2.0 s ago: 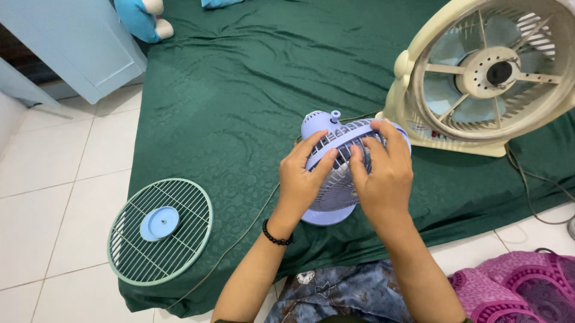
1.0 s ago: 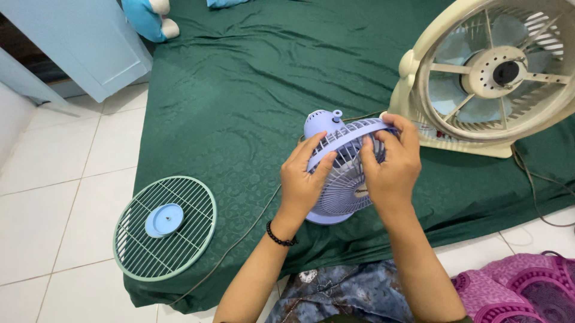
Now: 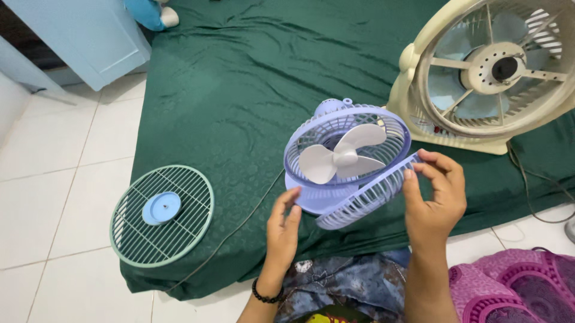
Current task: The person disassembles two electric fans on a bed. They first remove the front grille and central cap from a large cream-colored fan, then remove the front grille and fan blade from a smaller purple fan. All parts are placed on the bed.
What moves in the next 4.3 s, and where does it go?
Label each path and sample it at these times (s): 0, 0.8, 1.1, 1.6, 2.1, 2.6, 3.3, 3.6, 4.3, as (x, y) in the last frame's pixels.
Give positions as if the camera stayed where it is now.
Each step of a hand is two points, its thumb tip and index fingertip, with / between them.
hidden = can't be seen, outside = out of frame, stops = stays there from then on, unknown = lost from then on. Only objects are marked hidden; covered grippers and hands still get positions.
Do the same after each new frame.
purple front fan grille: (368, 196) (251, 232) (220, 192) (225, 153) (234, 151) stops
white three-blade fan propeller: (344, 158) (344, 158) (344, 158) (344, 158) (344, 158) (344, 158) (336, 157) (332, 157) (329, 155)
left hand: (298, 207)/(297, 190) (241, 286)/(235, 272) (225, 239)/(224, 230) (234, 187)/(237, 178) (245, 181)/(247, 171) (263, 173)/(254, 159) (285, 139)/(288, 129) (286, 131)/(283, 116) (335, 175)/(337, 156)
right hand: (408, 172)/(414, 165) (314, 199)/(315, 187) (326, 191)/(324, 182) (375, 182)/(372, 180) (363, 175)/(362, 171) (398, 175)/(417, 163) (379, 187)/(386, 176) (365, 191)/(373, 181) (387, 180)/(402, 163)

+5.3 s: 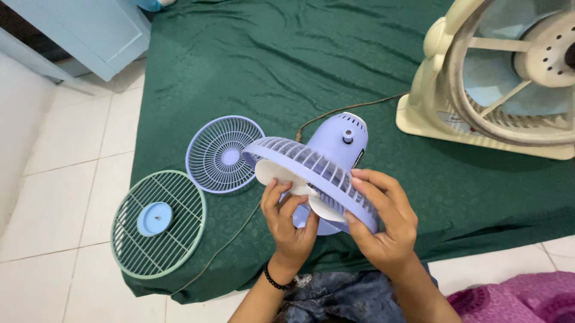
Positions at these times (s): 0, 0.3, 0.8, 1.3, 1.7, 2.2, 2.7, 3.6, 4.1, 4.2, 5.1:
small purple desk fan: (323, 166) (325, 171) (324, 174) (322, 179) (320, 180) (324, 179) (338, 175) (351, 145) (366, 137) (366, 135) (347, 145)
white three-blade fan propeller: (304, 189) (304, 194) (303, 197) (302, 203) (299, 204) (327, 212) (344, 194) (354, 136) (369, 129) (370, 125) (342, 141)
left hand: (315, 205)/(304, 197) (312, 210)/(305, 202) (312, 213)/(305, 205) (309, 224)/(297, 193) (291, 214)/(290, 191) (319, 223)/(319, 206) (308, 225)/(279, 202) (359, 170)/(343, 125) (388, 169)/(356, 113) (391, 165)/(356, 110) (351, 172)/(329, 137)
right hand: (348, 210)/(357, 180) (345, 222)/(355, 188) (346, 226)/(357, 191) (349, 227)/(358, 193) (351, 228)/(360, 194) (417, 202)/(409, 172) (436, 183)/(432, 150) (461, 93)/(442, 85) (480, 101)/(461, 87) (475, 110)/(468, 94) (428, 137)/(440, 110)

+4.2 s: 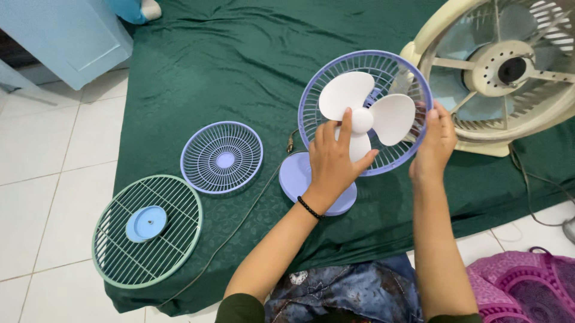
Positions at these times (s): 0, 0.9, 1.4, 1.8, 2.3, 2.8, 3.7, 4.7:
small purple desk fan: (354, 133) (340, 139) (311, 155) (300, 160) (292, 168) (294, 169) (285, 175) (297, 180)
white three-blade fan propeller: (360, 120) (341, 129) (297, 155) (278, 166) (261, 178) (264, 179) (255, 188) (268, 202)
left hand: (375, 155)/(348, 109) (346, 159)/(329, 129) (310, 165)/(293, 146) (291, 176)/(273, 159) (275, 183)/(255, 162) (277, 183)/(256, 163) (271, 200)/(252, 179) (274, 225)/(268, 209)
right hand: (434, 111)/(428, 100) (403, 132)/(410, 111) (350, 171)/(358, 147) (318, 196)/(326, 168) (314, 211)/(313, 187) (345, 181)/(341, 177) (319, 136)/(309, 125) (334, 140)/(319, 130)

